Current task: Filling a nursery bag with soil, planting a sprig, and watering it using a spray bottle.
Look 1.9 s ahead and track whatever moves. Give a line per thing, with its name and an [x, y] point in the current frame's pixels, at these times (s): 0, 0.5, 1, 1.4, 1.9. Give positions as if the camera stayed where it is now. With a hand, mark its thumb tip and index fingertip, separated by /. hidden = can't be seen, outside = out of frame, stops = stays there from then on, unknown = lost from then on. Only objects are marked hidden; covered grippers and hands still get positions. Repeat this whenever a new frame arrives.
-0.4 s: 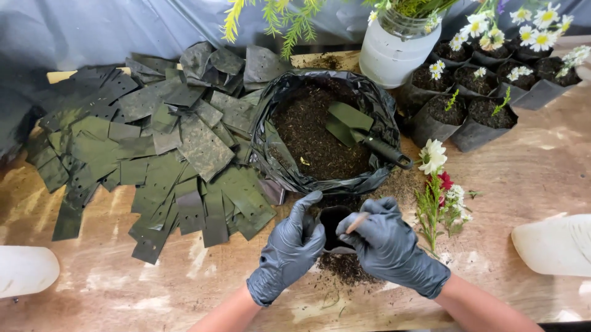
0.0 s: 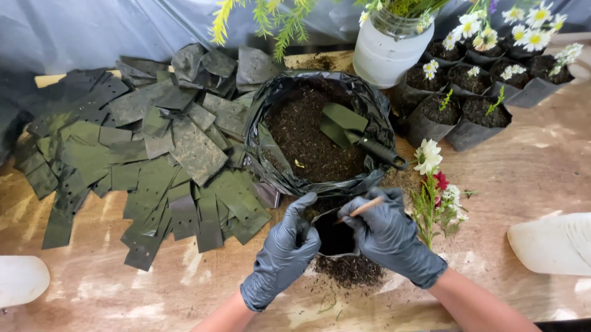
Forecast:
thin wooden stick: [361, 209] [356, 229] [364, 229] [358, 227] [370, 230]
right hand: [355, 222]/[343, 219] [330, 245]/[331, 230] [356, 231]/[344, 233] [357, 237]/[341, 235] [344, 226]/[336, 223]

